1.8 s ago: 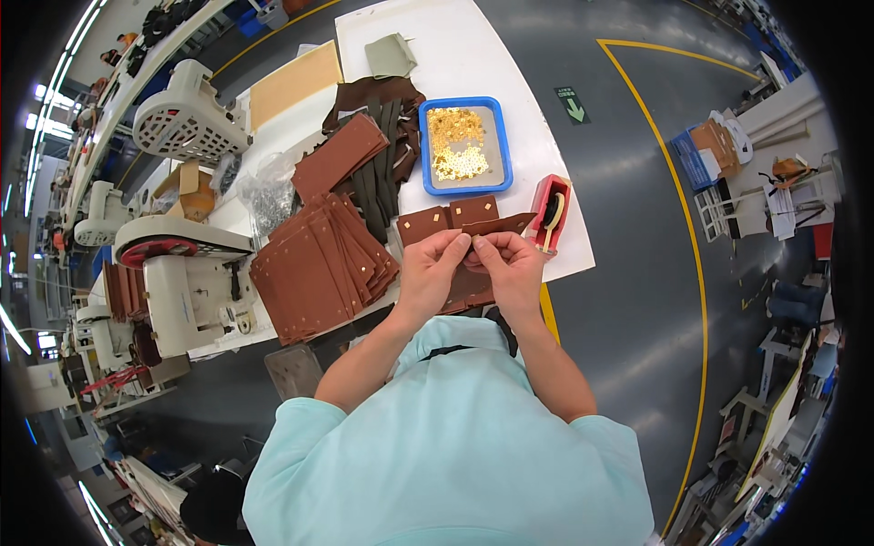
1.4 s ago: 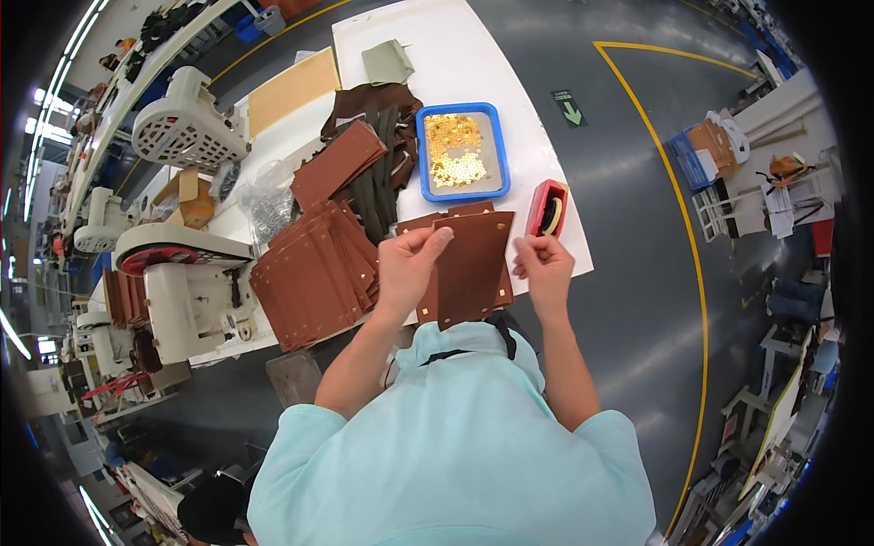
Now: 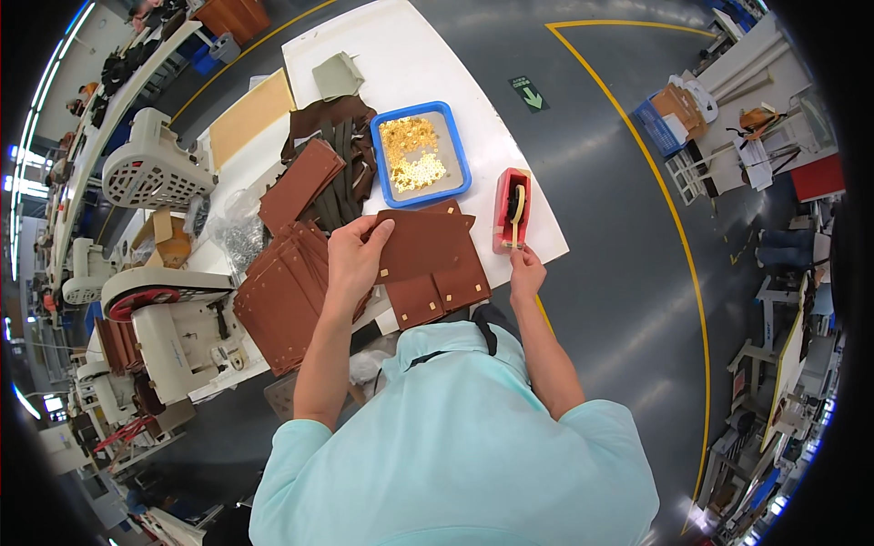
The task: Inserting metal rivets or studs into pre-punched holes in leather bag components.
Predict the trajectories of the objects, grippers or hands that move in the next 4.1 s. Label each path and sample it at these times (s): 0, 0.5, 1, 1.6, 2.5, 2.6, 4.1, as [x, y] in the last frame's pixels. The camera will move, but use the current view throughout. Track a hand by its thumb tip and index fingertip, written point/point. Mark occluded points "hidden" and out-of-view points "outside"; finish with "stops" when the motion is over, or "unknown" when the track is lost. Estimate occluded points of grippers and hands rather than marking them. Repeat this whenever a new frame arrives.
brown leather panel with studs: [423, 243] [435, 255] [447, 252] [445, 244] [405, 278] [406, 280] [412, 229]
left hand: [388, 224]/[388, 223] [402, 230]/[410, 240] [435, 248]/[441, 251] [430, 250]/[434, 248] [390, 298]/[377, 278] [393, 300]/[379, 279] [385, 205]/[388, 198]
right hand: [514, 251]/[513, 253] [509, 245]/[507, 246] [451, 252]/[447, 255] [444, 250]/[447, 252] [511, 244]/[515, 240] [511, 244]/[514, 240] [508, 256]/[510, 258]

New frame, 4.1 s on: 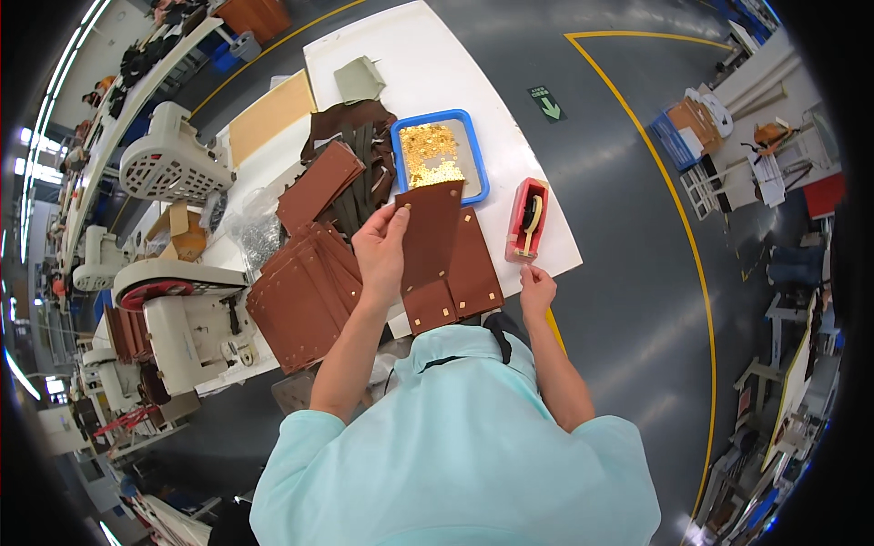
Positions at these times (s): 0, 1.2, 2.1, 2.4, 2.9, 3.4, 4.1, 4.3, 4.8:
brown leather panel with studs: [429, 235] [455, 244] [431, 246] [434, 247] [441, 255] [456, 269] [454, 267] [456, 273] [444, 280]
left hand: [403, 210]/[407, 203] [439, 240]/[444, 233] [426, 240]/[415, 218] [434, 256]/[429, 240] [428, 242]/[432, 219] [454, 247]/[460, 250] [452, 255]/[456, 251] [434, 247]/[445, 252] [414, 251]/[402, 240]
right hand: [523, 264]/[524, 266] [460, 237]/[463, 240] [524, 248]/[524, 249] [522, 256]/[522, 254] [525, 264]/[527, 266] [473, 251]/[469, 254] [467, 256]/[468, 260] [485, 250]/[497, 244] [463, 273]/[459, 266]

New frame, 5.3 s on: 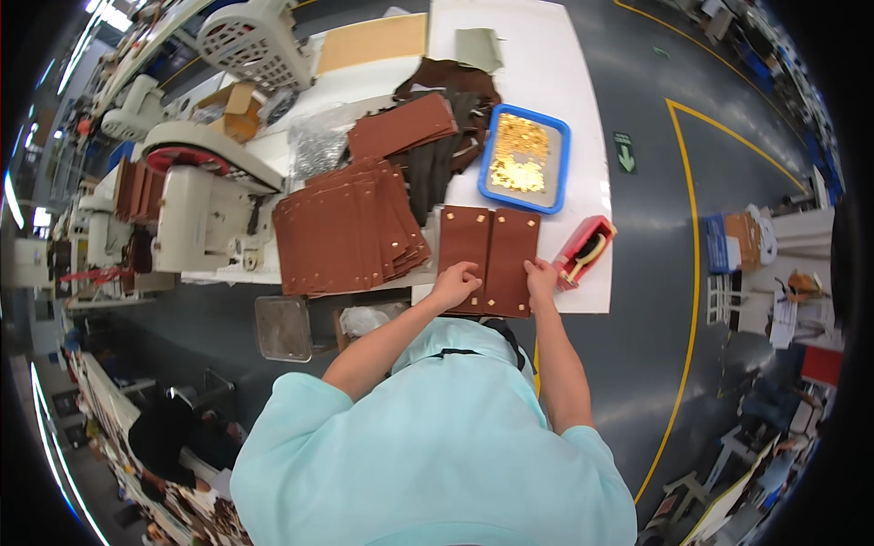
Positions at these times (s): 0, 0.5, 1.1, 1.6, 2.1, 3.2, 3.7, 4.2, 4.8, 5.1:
brown leather panel with studs: hidden [313, 247] [313, 247] [314, 237] [442, 220] [536, 256] [534, 256] [536, 254] [500, 257] [492, 254]
left hand: [478, 281]/[474, 268] [353, 228]/[316, 215] [348, 211]/[316, 192] [333, 196]/[320, 189] [415, 188]/[417, 185] [515, 242]/[525, 259] [519, 247]/[528, 262] [518, 247]/[526, 263] [480, 226]/[490, 220] [484, 241]/[484, 229]
right hand: [526, 262]/[530, 259] [565, 282]/[580, 276] [574, 278]/[572, 278] [562, 283]/[565, 283] [562, 284]/[561, 284] [525, 267]/[521, 267] [527, 263]/[522, 267] [527, 261]/[520, 266] [571, 274]/[575, 275] [566, 273]/[566, 276]

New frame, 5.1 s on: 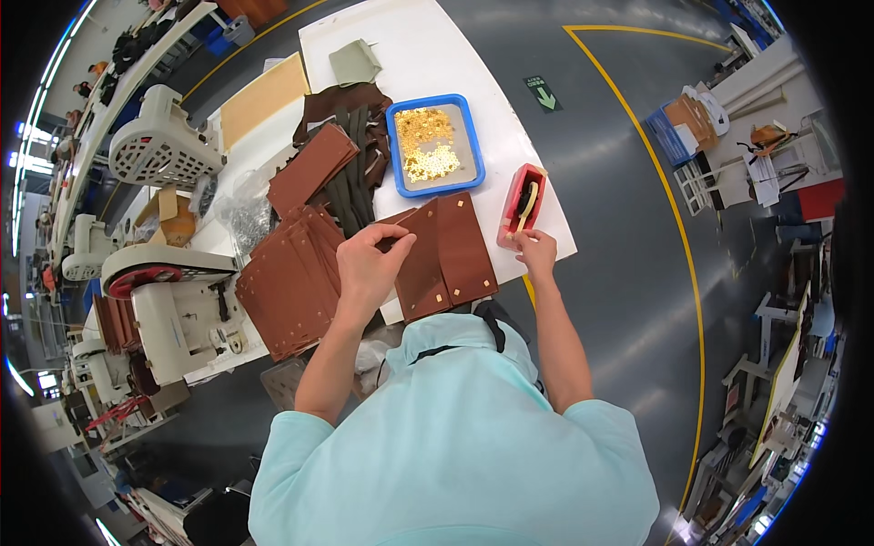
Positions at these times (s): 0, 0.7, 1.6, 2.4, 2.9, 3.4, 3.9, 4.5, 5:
brown leather panel with studs: [414, 253] [432, 249] [459, 257] [453, 268] [427, 266] [328, 246] [320, 275] [324, 274] [440, 224]
left hand: [404, 244]/[401, 232] [422, 226]/[423, 212] [458, 235]/[464, 233] [441, 239]/[449, 239] [413, 247]/[416, 245] [299, 289]/[279, 280] [307, 247]/[271, 239] [308, 230]/[295, 230] [388, 220]/[399, 218]
right hand: [516, 233]/[519, 235] [516, 244]/[514, 249] [474, 241]/[470, 245] [484, 239]/[486, 258] [514, 238]/[524, 233] [518, 233]/[517, 234] [520, 237]/[520, 236] [517, 242]/[515, 244] [514, 250]/[514, 255]

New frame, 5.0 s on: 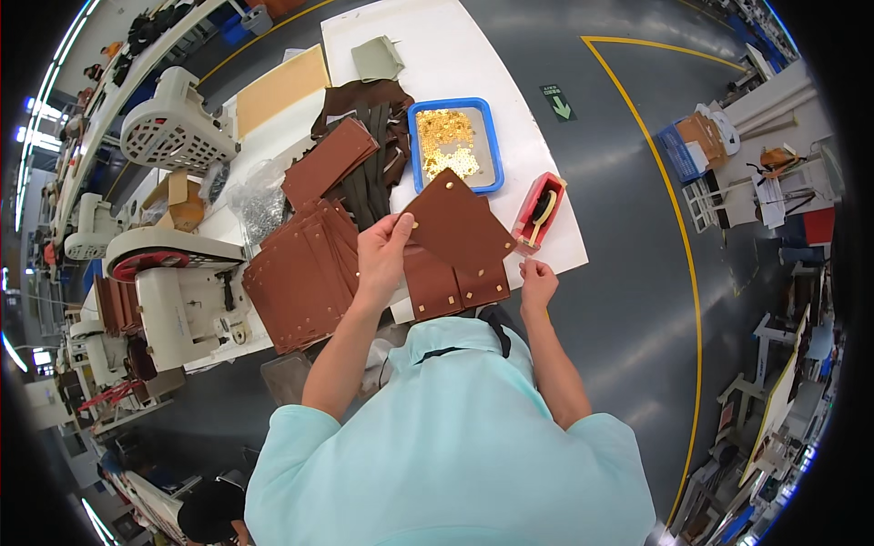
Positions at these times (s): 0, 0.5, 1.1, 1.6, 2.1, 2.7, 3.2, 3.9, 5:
brown leather panel with studs: [459, 227] [487, 233] [488, 233] [481, 242] [458, 240] [438, 245] [448, 237] [465, 258] [462, 262]
left hand: [408, 219]/[418, 218] [452, 235]/[470, 245] [461, 240]/[475, 253] [447, 237]/[462, 245] [418, 228]/[426, 221] [413, 215]/[410, 209] [424, 218]/[425, 200] [460, 230]/[468, 228] [458, 243]/[459, 235]
right hand: [526, 256]/[525, 260] [472, 253]/[471, 257] [474, 251]/[472, 255] [498, 245]/[506, 265] [522, 238]/[528, 239] [519, 248]/[517, 250] [519, 249]/[516, 250] [483, 240]/[478, 243] [474, 241]/[475, 254]

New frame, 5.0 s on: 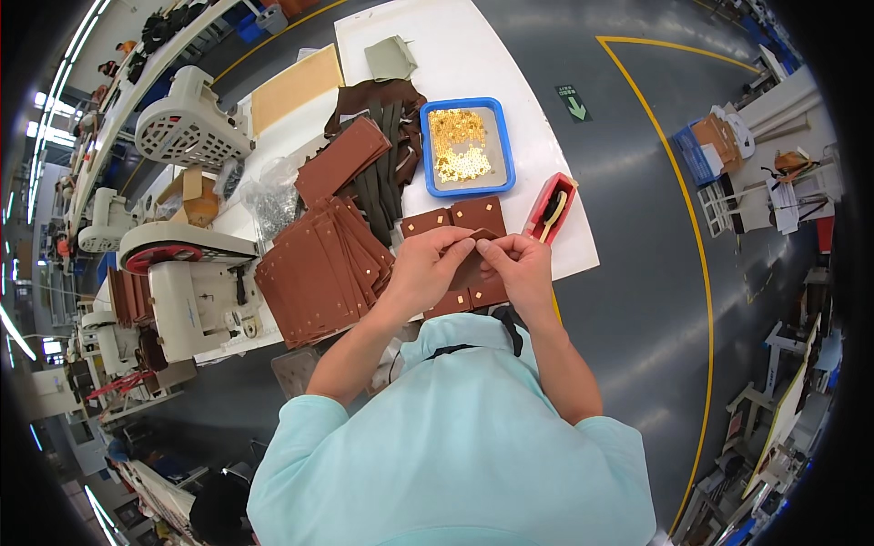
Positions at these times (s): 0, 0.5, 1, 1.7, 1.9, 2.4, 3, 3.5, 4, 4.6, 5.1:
brown leather panel with studs: [470, 262] [449, 261] [443, 249] [482, 242] stops
brown leather panel with studs: hidden hidden hidden hidden [294, 295] [295, 283] [363, 259] [463, 260] [461, 260] [479, 254] [478, 251]
left hand: [467, 242]/[468, 235] [431, 225]/[440, 228] [421, 264]/[405, 251] [357, 268]/[337, 260] [318, 252]/[286, 250] [296, 247]/[278, 242] [339, 235]/[337, 231] [441, 238]/[437, 227] [441, 239]/[443, 235] [452, 253]/[469, 258] [462, 256]/[476, 259]
right hand: [483, 241]/[484, 254] [496, 257]/[498, 244] [471, 245]/[467, 239] [520, 240]/[527, 232] [539, 238]/[552, 238] [543, 238]/[545, 241] [560, 255]/[559, 257] [559, 260]/[553, 264] [561, 266]/[559, 271] [475, 270]/[475, 269] [474, 262]/[473, 263]

